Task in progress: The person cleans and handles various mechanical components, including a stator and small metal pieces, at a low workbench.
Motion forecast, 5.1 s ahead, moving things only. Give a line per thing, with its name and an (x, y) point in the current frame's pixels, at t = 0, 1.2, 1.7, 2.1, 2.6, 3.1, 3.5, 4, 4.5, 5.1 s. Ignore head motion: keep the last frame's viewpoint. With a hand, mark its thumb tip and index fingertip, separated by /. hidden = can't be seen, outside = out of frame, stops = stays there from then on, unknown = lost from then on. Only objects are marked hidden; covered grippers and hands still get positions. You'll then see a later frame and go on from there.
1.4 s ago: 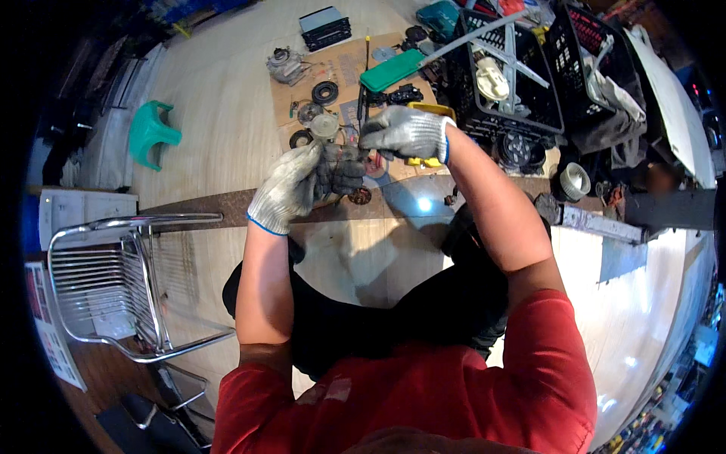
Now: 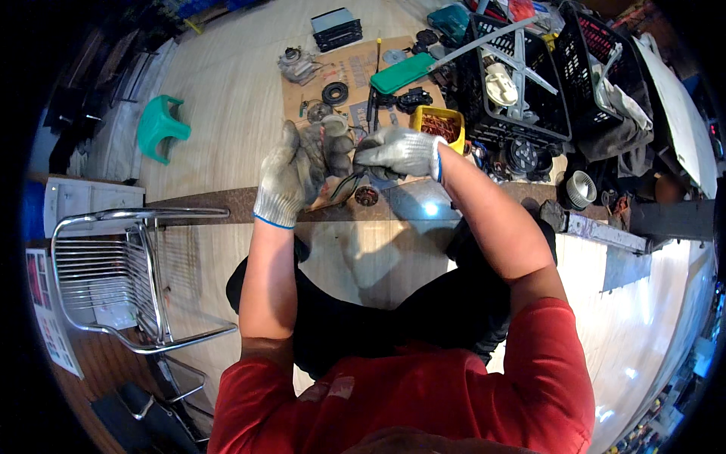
thin copper wire strand: (338, 144) (325, 135) (338, 151) (355, 145) (334, 134) (320, 131) (319, 137) (337, 134) (359, 142) hidden
left hand: (281, 122)/(329, 120) (281, 117)/(318, 104) (281, 122)/(328, 120) (332, 142)/(349, 153) (302, 119)/(336, 111) (284, 121)/(315, 102) (291, 122)/(309, 106) (300, 123)/(337, 126) (337, 145)/(352, 150) (303, 125)/(326, 113)
right hand: (359, 162)/(361, 165) (350, 159)/(344, 154) (356, 161)/(364, 164) (368, 137)/(375, 137) (347, 144)/(350, 145) (349, 159)/(346, 156) (354, 164)/(347, 158) (368, 154)/(374, 157) (373, 132)/(374, 127) (342, 153)/(346, 151)

